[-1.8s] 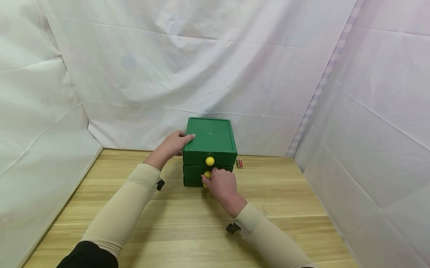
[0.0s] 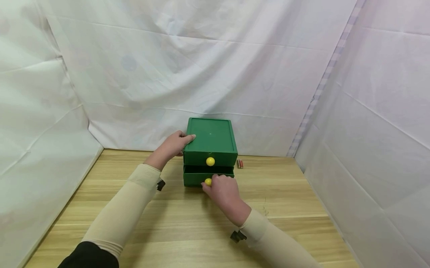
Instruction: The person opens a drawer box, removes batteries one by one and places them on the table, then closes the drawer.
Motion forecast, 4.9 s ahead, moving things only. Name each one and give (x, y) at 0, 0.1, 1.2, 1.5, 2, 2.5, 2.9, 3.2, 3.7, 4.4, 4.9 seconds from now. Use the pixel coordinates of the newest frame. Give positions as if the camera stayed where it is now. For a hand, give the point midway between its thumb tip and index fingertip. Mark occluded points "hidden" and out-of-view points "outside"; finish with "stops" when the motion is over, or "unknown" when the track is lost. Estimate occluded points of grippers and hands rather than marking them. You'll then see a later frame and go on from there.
green drawer with yellow knob: (207, 175) (207, 175) (207, 178) (207, 179) (207, 180) (208, 181) (208, 182) (208, 183) (208, 183) stops
right hand: (208, 188) (208, 189) (208, 193) (208, 195) (208, 199) (208, 202) (208, 204) (208, 205) (208, 207) (208, 211) (209, 213)

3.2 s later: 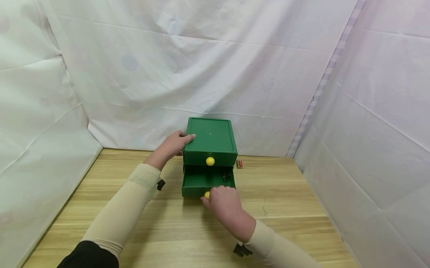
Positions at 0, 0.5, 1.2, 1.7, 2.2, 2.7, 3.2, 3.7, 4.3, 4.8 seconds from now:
right hand: (208, 205) (208, 207) (208, 211) (209, 212) (209, 213) (209, 215) (208, 217) (210, 215) (215, 186) (218, 185)

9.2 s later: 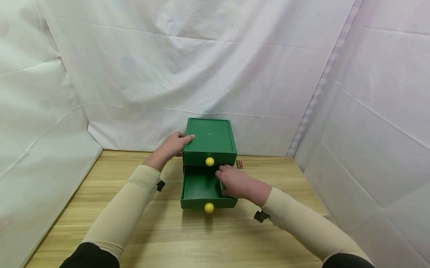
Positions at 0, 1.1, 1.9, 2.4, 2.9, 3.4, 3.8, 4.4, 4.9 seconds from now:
green and gold battery: (222, 185) (226, 179) (236, 175) (241, 170) (246, 164) (248, 160) (248, 159) (248, 156) (247, 154)
right hand: (220, 187) (224, 181) (234, 177) (239, 172) (244, 166) (246, 161) (246, 158) (247, 156) (246, 153)

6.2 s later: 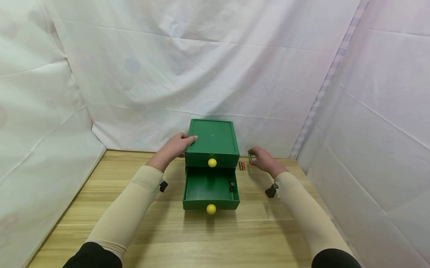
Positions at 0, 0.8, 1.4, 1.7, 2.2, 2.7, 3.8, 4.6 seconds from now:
right hand: (249, 158) (248, 161) (248, 163) stops

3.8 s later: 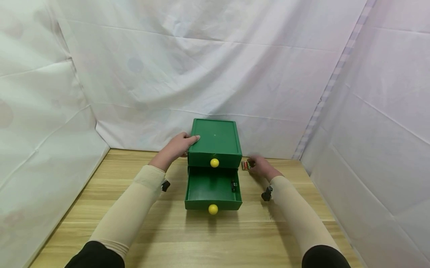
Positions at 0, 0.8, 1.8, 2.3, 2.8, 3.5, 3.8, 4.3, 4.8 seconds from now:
right hand: (249, 167) (250, 165) (245, 169) (237, 176) (230, 182) (227, 188) stops

